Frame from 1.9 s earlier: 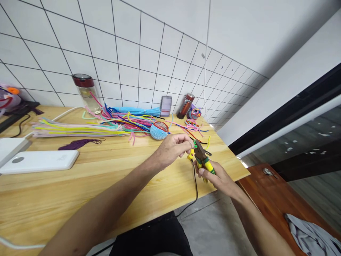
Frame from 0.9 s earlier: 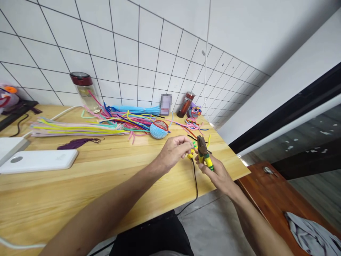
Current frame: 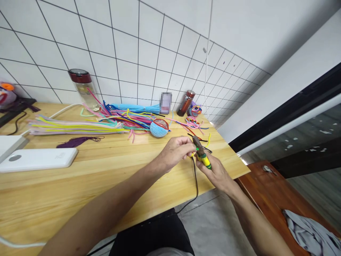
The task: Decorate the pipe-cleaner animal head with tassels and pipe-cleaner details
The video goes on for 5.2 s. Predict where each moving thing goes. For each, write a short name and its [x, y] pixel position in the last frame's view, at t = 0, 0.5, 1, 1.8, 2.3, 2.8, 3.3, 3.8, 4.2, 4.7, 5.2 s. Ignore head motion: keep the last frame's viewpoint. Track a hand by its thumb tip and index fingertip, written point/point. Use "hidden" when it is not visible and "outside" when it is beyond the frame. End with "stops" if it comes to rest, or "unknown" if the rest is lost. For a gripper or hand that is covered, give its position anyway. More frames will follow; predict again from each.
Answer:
green and yellow pliers: [202, 153] [198, 151] [212, 153] [201, 156] [200, 157] [198, 154] [196, 153] [199, 155] [197, 154] [226, 150] [223, 148]
small green pipe-cleaner piece: [197, 149] [193, 147] [197, 147] [195, 145] [195, 145] [192, 147] [192, 146] [192, 145] [190, 146] [192, 143] [194, 149]
right hand: [197, 161]/[195, 159] [198, 160]/[195, 158] [204, 162]/[201, 161] [194, 168]/[189, 164] [195, 167]/[193, 167] [195, 164]/[195, 163] [194, 164]/[193, 161] [194, 165]/[192, 162] [195, 166]/[194, 164] [218, 154]/[216, 152] [220, 152]/[224, 153]

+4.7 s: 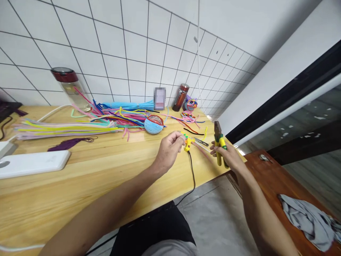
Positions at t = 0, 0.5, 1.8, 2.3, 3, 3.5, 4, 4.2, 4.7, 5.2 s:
small green pipe-cleaner piece: [185, 137] [188, 143] [194, 151] [194, 150] [193, 147] [190, 147] [189, 153] [186, 151] [192, 148] [197, 150]
left hand: [186, 137]/[183, 143] [188, 143]/[185, 148] [194, 151]/[190, 157] [193, 151]/[191, 153] [191, 149]/[190, 151] [186, 145]/[186, 150] [151, 120]/[152, 117] [156, 123]/[157, 122] [192, 148]/[190, 150] [196, 152]/[193, 153]
right hand: [213, 147]/[211, 144] [217, 145]/[220, 145] [196, 151]/[194, 153] [195, 151]/[194, 149] [192, 148]/[193, 146] [190, 145]/[191, 146] [189, 151]/[189, 153] [187, 149]/[186, 151] [193, 147]/[193, 146] [196, 152]/[197, 150]

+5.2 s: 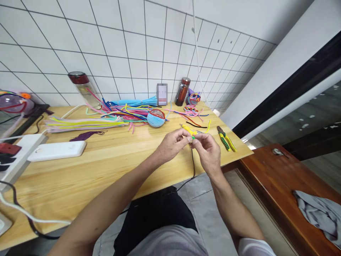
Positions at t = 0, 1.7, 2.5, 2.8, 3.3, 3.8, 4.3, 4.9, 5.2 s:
small green pipe-cleaner piece: [193, 138] [178, 141] [168, 134] [168, 134] stops
colorful pipe-cleaner animal head with blue base: [156, 118] hidden [161, 128] stops
right hand: [192, 138]/[193, 138] [178, 140]/[179, 141] [166, 134]/[168, 136] [166, 134]/[168, 135] [163, 135]/[163, 135] [163, 134]/[163, 134] [162, 134]/[165, 133] stops

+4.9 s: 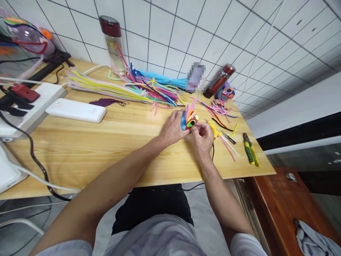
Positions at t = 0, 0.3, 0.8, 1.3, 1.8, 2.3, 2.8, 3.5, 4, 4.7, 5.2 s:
small green pipe-cleaner piece: [192, 124] [192, 124] [191, 130] [190, 135] stops
yellow hot glue gun: [215, 130] [215, 130] [215, 130] [215, 130] [214, 132] [213, 132] [221, 141] [203, 138] stops
left hand: [189, 129]/[186, 111] [188, 129]/[187, 111] [186, 129]/[186, 111] [188, 131]/[183, 111] [186, 127]/[179, 109] [185, 127]/[179, 109] [186, 127]/[180, 109] [187, 128]/[183, 109] stops
right hand: [193, 127]/[195, 126] [193, 126]/[194, 125] [191, 127]/[188, 127] [207, 139]/[203, 139] [210, 135]/[212, 142] [210, 136]/[212, 141] [217, 151]/[213, 146] [198, 147]/[197, 143] [197, 146]/[196, 143] stops

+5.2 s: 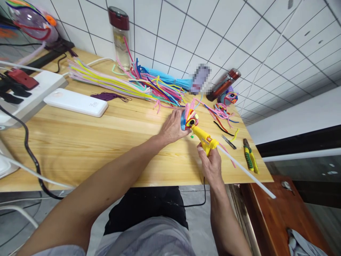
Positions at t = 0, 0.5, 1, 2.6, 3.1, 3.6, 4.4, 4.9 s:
small green pipe-cleaner piece: [192, 137] [192, 137] [192, 137] [192, 136] [191, 136] [196, 135] [196, 135] [194, 127]
yellow hot glue gun: [205, 139] [205, 140] [221, 138] [214, 132] stops
right hand: [199, 147]/[198, 147] [199, 147]/[199, 147] [213, 144]/[210, 140] [194, 138]/[192, 137] [192, 138]/[189, 135] [196, 135]/[196, 135] [195, 134]/[197, 136] [194, 130]/[191, 129]

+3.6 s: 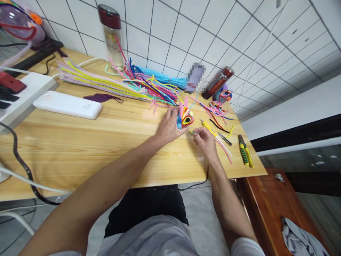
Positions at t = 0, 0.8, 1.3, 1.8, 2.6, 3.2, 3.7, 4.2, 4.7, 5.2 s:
small green pipe-cleaner piece: [193, 133] [192, 133] [191, 126] [191, 127] [201, 135] [196, 139] [193, 134] [192, 135] stops
left hand: [185, 128]/[182, 108] [187, 131]/[186, 112] [188, 130]/[186, 113] [188, 131]/[186, 112] [188, 132]/[185, 113] [188, 133]/[186, 113] [191, 135]/[187, 113] [190, 135]/[187, 114] stops
right hand: [193, 134]/[193, 134] [192, 133]/[193, 134] [190, 128]/[187, 128] [191, 128]/[189, 130] [202, 135]/[203, 137] [198, 137]/[199, 138] [194, 134]/[195, 134] [192, 136]/[193, 134] stops

